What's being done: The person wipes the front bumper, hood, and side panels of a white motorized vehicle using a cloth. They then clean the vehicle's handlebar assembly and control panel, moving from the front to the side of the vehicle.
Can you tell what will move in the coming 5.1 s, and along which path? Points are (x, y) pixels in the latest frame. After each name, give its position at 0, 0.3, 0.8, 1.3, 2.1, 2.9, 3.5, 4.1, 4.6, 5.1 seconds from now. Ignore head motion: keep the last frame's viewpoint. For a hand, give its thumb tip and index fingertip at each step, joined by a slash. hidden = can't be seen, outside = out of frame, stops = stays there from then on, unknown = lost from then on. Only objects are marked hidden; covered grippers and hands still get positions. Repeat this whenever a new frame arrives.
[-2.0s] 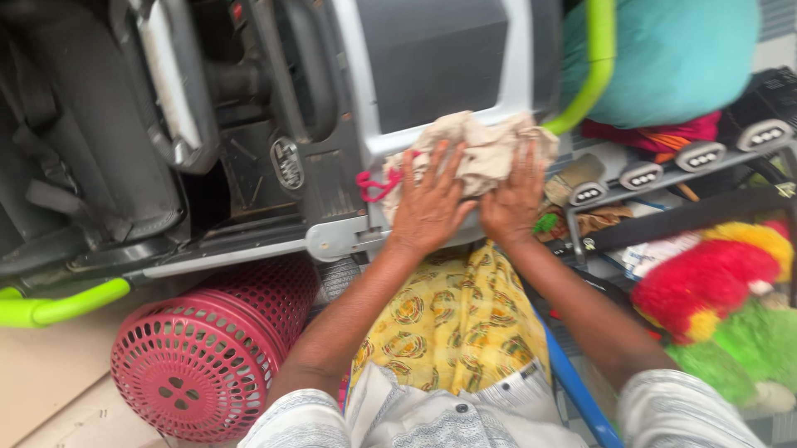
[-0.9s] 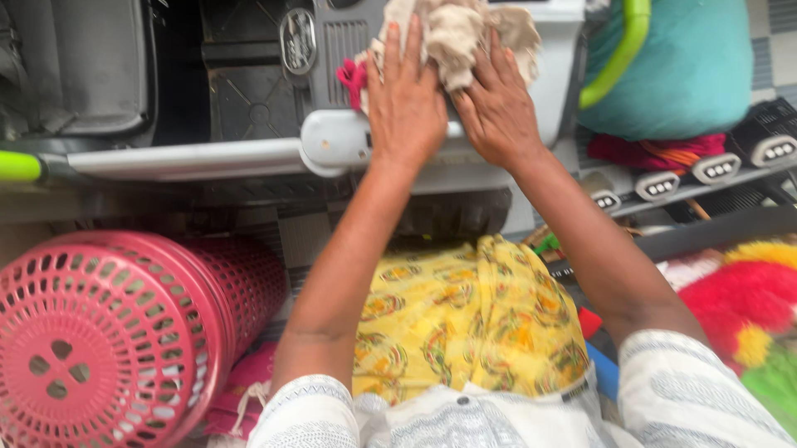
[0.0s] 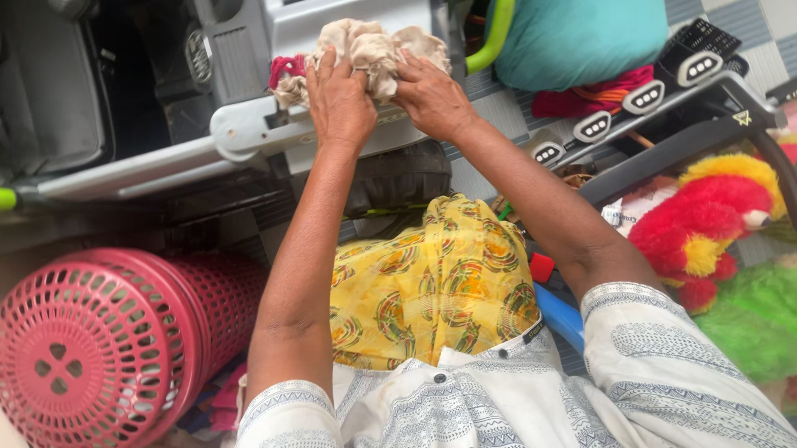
beige cloth with red trim: (367, 60) (373, 42) (335, 53) (332, 66) stops
grey and black toy car windshield frame with lights: (648, 143) (648, 143) (648, 143) (617, 170) (639, 160) (618, 154) (631, 152) (675, 61) (569, 10) (259, 86)
left hand: (359, 93)/(365, 83) (379, 81)/(370, 60) (440, 86)/(452, 34) (528, 133)/(540, 93) (590, 172)/(577, 147) (526, 155)/(505, 154) (532, 132)/(513, 137) (556, 47)/(545, 41) (436, 55)/(445, 0) (108, 229)/(135, 162)
right hand: (390, 101)/(387, 89) (421, 72)/(424, 56) (539, 118)/(549, 96) (606, 182)/(623, 181) (621, 180)/(629, 189) (630, 171)/(631, 174) (645, 177)/(647, 180) (722, 95)/(708, 102) outside outside

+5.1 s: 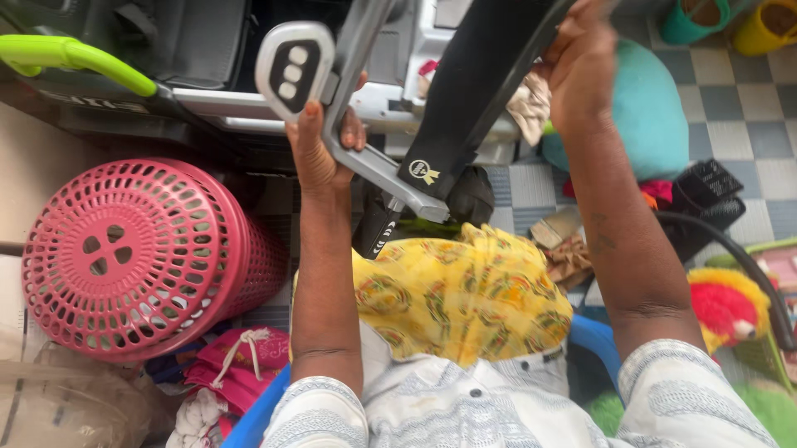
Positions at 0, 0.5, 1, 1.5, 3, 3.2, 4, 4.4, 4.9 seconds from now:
beige cloth with red trim: (526, 106) (515, 85) (433, 17) (426, 9) (460, 51) (463, 38) (425, 38) (421, 52) (434, 49)
grey and black toy car windshield frame with lights: (436, 56) (362, 20) (368, 43) (386, 36) (445, 54) (443, 42) (433, 35) (444, 46) (443, 51)
left hand: (310, 104)/(334, 72) (285, 90)/(299, 70) (300, 91)/(313, 81) (314, 76)/(324, 66) (460, 88)/(460, 54) (437, 68)/(435, 32) (403, 89)/(378, 54) (424, 106)/(420, 74) (431, 105)/(427, 65)
right hand: (601, 10)/(557, 20) (460, 100)/(462, 73) (424, 42)/(427, 16) (429, 20)/outside (481, 66)/(493, 44) (481, 32)/(492, 26) unknown

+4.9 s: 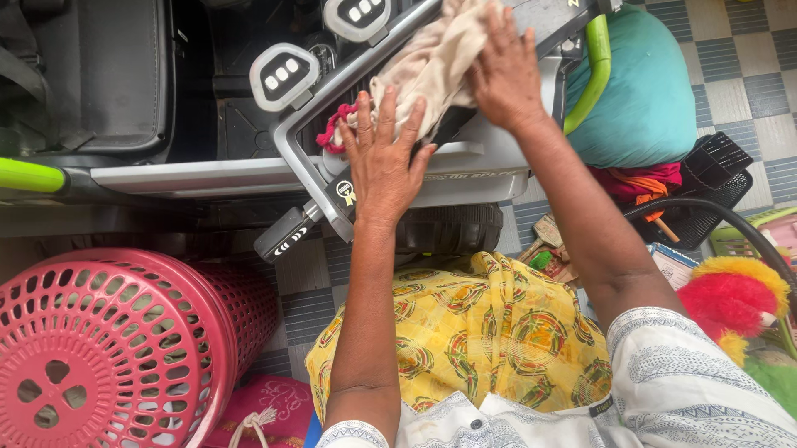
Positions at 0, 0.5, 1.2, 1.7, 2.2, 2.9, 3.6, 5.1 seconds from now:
beige cloth with red trim: (426, 72) (442, 78) (466, 61) (468, 62) (460, 72) (482, 53) (477, 57) (465, 77)
left hand: (433, 148)/(424, 102) (441, 157)/(438, 108) (451, 161)/(455, 111) (452, 163)/(453, 112) (452, 163)/(447, 109) (456, 159)/(450, 109) (456, 157)/(451, 115) (449, 163)/(447, 128)
right hand: (473, 62)/(477, 22) (458, 106)/(457, 67) (507, 80)/(516, 48) (508, 76)/(514, 47) (475, 116)/(500, 66) (531, 41)/(554, 5) (519, 61)/(533, 22) (462, 122)/(479, 73)

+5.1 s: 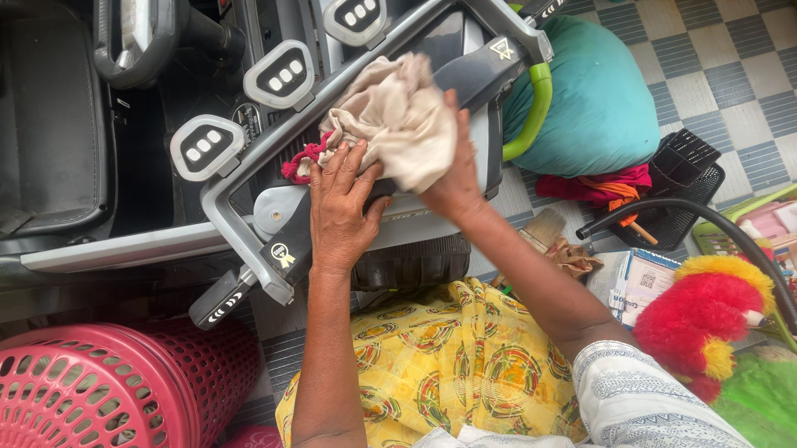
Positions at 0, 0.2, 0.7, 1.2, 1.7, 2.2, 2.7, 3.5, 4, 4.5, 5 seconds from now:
beige cloth with red trim: (392, 118) (386, 130) (408, 113) (371, 148) (384, 141) (361, 167) (374, 154) (366, 153) (362, 160) (346, 148) (351, 168)
grey and black toy car windshield frame with lights: (374, 127) (373, 126) (371, 128) (375, 135) (389, 121) (382, 119) stops
left hand: (387, 204)/(379, 171) (384, 205)/(377, 175) (390, 204)/(378, 169) (354, 202)/(330, 182) (387, 208)/(381, 188) (383, 254)/(318, 223) (396, 241)/(351, 189) (391, 229)/(323, 187) (376, 220)/(302, 205) (332, 181)/(269, 170) (367, 250)/(314, 224)
right hand: (400, 159)/(408, 111) (396, 172)/(407, 122) (429, 129)/(444, 86) (387, 182)/(390, 139) (386, 169)/(397, 128) (382, 166)/(395, 125) (377, 171)/(400, 127) (379, 169)/(408, 120) (377, 170)/(400, 120) (401, 159)/(403, 123) (373, 172)/(405, 119)

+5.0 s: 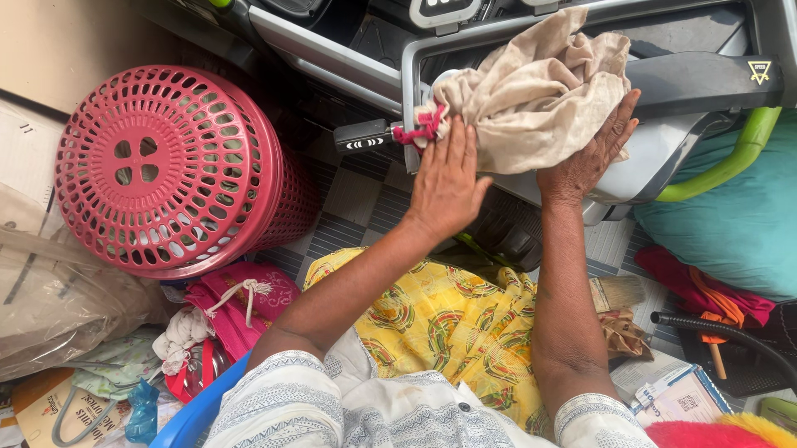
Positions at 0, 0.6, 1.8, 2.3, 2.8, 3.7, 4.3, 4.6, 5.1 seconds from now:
beige cloth with red trim: (529, 97) (521, 77) (547, 70) (587, 79) (599, 74) (546, 79) (555, 78) (543, 76) (507, 78)
left hand: (489, 175)/(465, 123) (488, 84)/(419, 41) (544, 73)/(481, 23) (586, 75)/(568, 30) (609, 66)/(611, 36) (518, 78)/(505, 49) (538, 70)/(558, 38) (501, 80)/(510, 47) (437, 90)/(418, 53)
right hand: (541, 115)/(607, 84) (574, 118)/(607, 89) (568, 125)/(597, 90) (555, 133)/(585, 98) (559, 126)/(580, 110) (566, 127)/(595, 95) (569, 123)/(593, 94) (570, 123)/(592, 94) (575, 123)/(606, 90)

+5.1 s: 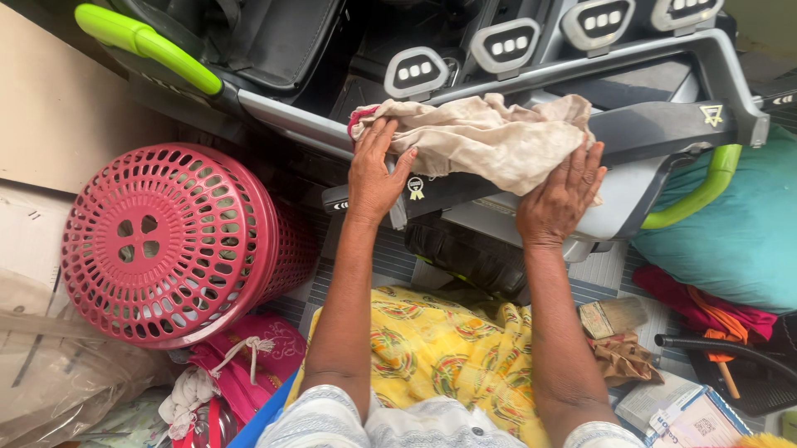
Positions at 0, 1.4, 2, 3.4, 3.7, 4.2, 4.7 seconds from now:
beige cloth with red trim: (479, 137) (585, 61) (569, 146) hidden outside outside outside
grey and black toy car windshield frame with lights: (560, 118) (548, 136) (672, 184) outside outside outside (738, 388)
left hand: (415, 152)/(395, 121) (419, 151)/(390, 138) (513, 169)/(476, 152) (484, 447)/(430, 416) (470, 447)/(421, 390) outside/(438, 420) (435, 363)/(393, 311)
right hand: (548, 172)/(572, 141) (589, 73)/(636, 20) (568, 204)/(595, 136) unknown

